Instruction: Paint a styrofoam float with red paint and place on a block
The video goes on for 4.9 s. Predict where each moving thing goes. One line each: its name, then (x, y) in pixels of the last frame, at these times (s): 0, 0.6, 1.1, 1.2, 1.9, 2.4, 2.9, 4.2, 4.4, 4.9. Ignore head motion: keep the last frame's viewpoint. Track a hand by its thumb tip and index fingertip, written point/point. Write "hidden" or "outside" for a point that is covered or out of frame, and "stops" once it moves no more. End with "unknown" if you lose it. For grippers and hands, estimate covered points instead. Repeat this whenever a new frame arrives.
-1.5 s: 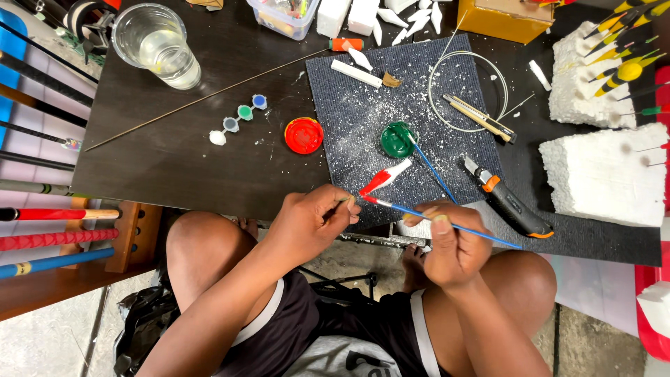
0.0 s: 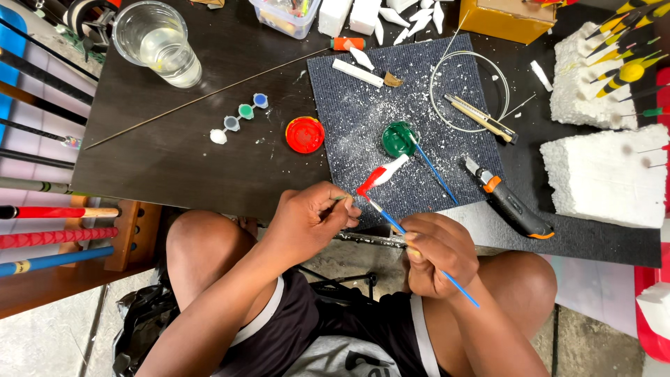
blue paintbrush with red tip: (421, 249) (451, 224) (440, 227) (451, 222) (429, 243) (412, 261) (422, 254) (420, 257) (432, 250) (454, 234)
right hand: (414, 250)/(409, 241) (453, 223)/(436, 221) (440, 222)/(427, 220) (448, 218)/(435, 216) (427, 236)/(416, 234) (406, 265)/(399, 254) (415, 259)/(410, 245) (413, 263)/(406, 249) (428, 256)/(419, 248) (460, 231)/(442, 232)

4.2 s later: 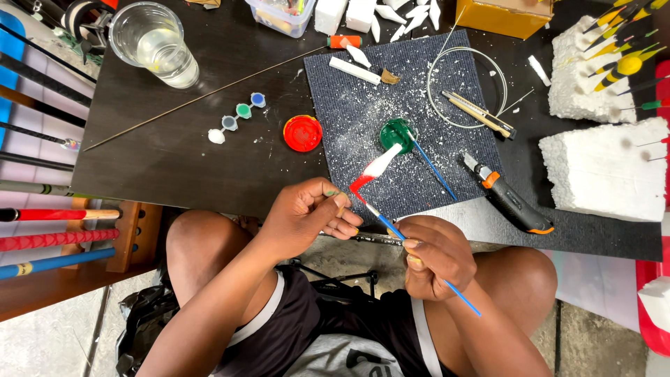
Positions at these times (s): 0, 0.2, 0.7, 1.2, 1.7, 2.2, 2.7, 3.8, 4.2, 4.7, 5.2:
red and white styrofoam float: (376, 168) (377, 168) (382, 175) (331, 130) (279, 92) (287, 88) (290, 90) (289, 97) (287, 96) (295, 104) (321, 113)
blue paintbrush with red tip: (418, 253) (430, 246) (451, 230) (463, 211) (340, 144) (328, 135) (331, 128) (354, 144) (355, 144) (372, 152) (402, 153)
left hand: (342, 197)/(349, 206) (343, 199)/(349, 205) (349, 206)/(351, 207) (311, 174)/(314, 175) (257, 129)/(265, 130) (267, 125)/(274, 129) (270, 126)/(276, 132) (270, 133)/(277, 140) (268, 135)/(274, 141) (278, 145)/(283, 146) (298, 153)/(303, 156)
right hand: (411, 260)/(404, 247) (426, 253)/(417, 245) (457, 228)/(440, 228) (474, 211)/(460, 209) (330, 142)/(325, 137) (312, 134)/(309, 135) (325, 124)/(326, 134) (355, 141)/(345, 141) (361, 140)/(351, 139) (381, 152)/(370, 145) (407, 150)/(396, 146)

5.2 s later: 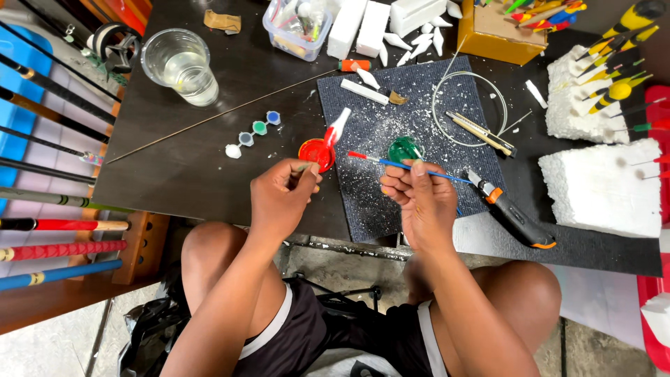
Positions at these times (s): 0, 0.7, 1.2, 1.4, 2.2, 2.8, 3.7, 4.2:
red and white styrofoam float: (335, 131) (366, 160) (369, 163) (370, 165) (380, 171) (384, 176) stops
blue paintbrush with red tip: (410, 169) (430, 182) (436, 185) (457, 179) (460, 185) (487, 186) (494, 194) (488, 197)
left hand: (312, 168)/(318, 170) (339, 188)/(341, 191) (341, 190)/(343, 194) (342, 190)/(344, 193) (354, 196)/(351, 198) (352, 197)/(350, 199) (358, 205)/(356, 204) (356, 204)/(357, 207)
right hand: (416, 166)/(405, 163) (435, 177)/(422, 179) (440, 178)/(426, 180) (458, 175)/(443, 175) (460, 178)/(444, 182) (495, 180)/(476, 183) (494, 189)/(476, 190) (491, 190)/(472, 192)

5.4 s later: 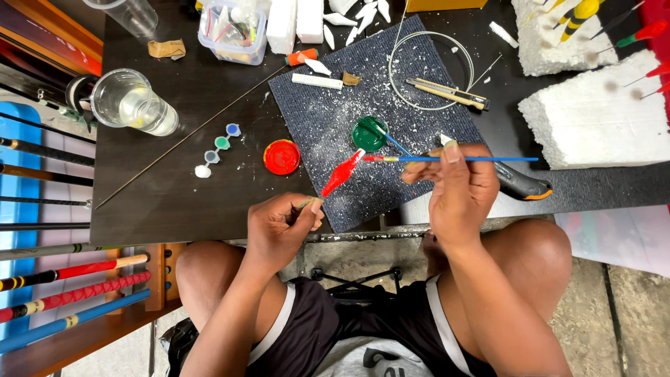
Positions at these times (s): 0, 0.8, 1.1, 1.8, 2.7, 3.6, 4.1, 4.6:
blue paintbrush with red tip: (450, 159) (453, 163) (453, 167) (459, 174) (459, 182) (464, 177) (458, 181) (421, 195)
right hand: (452, 153)/(435, 158) (450, 156)/(433, 163) (447, 160)/(431, 167) (453, 165)/(439, 171) (447, 171)/(432, 179) (458, 169)/(440, 175) (454, 171)/(436, 177) (417, 184)/(401, 192)

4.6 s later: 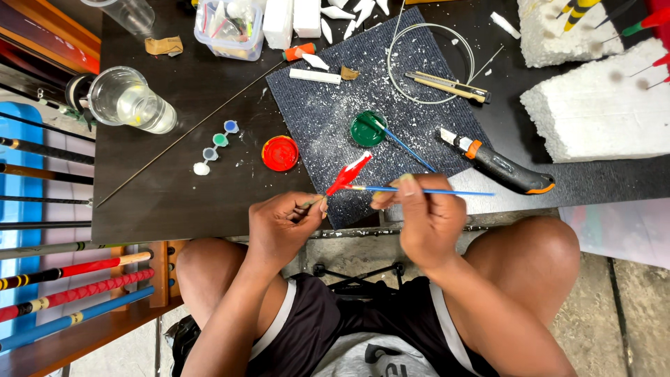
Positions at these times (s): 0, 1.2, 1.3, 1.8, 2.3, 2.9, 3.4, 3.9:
blue paintbrush with red tip: (419, 191) (458, 175) (439, 180) (454, 174) (440, 183) (446, 181) (426, 184) (418, 188)
right hand: (415, 179)/(399, 187) (455, 167)/(437, 173) (440, 170)/(423, 179) (445, 169)/(429, 175) (424, 176)/(411, 187) (449, 173)/(429, 177) (433, 175)/(415, 180) (417, 179)/(402, 186)

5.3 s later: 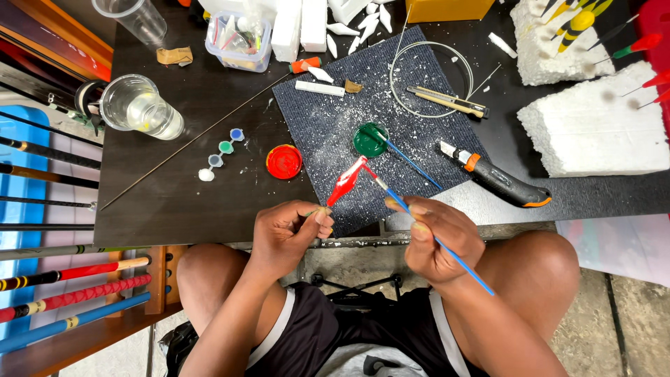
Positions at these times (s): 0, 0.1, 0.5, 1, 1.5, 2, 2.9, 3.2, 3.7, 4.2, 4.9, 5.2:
red and white styrofoam float: (347, 181) (346, 179) (346, 181) (342, 178) (340, 178) (276, 142) (249, 131) (250, 132) (249, 132) (260, 140) stops
blue paintbrush with red tip: (428, 230) (419, 233) (425, 239) (418, 234) (417, 245) (407, 209) (287, 155) (293, 154) (320, 151) (340, 160) stops
left hand: (321, 213)/(327, 216) (322, 212)/(328, 216) (321, 212)/(327, 216) (320, 210)/(325, 218) (316, 211)/(324, 216) (274, 185)/(282, 183) (249, 170)/(259, 166) (247, 168)/(258, 163) (250, 174)/(258, 169) (252, 181)/(260, 177) stops
right hand: (419, 225)/(415, 222) (411, 226)/(409, 222) (412, 229)/(409, 225) (413, 231)/(409, 226) (407, 240)/(400, 234) (403, 213)/(388, 209) (275, 161)/(286, 168) (284, 147)/(290, 160) (320, 143)/(314, 152) (339, 153)/(332, 156) (331, 152)/(329, 162) (334, 157)/(330, 162)

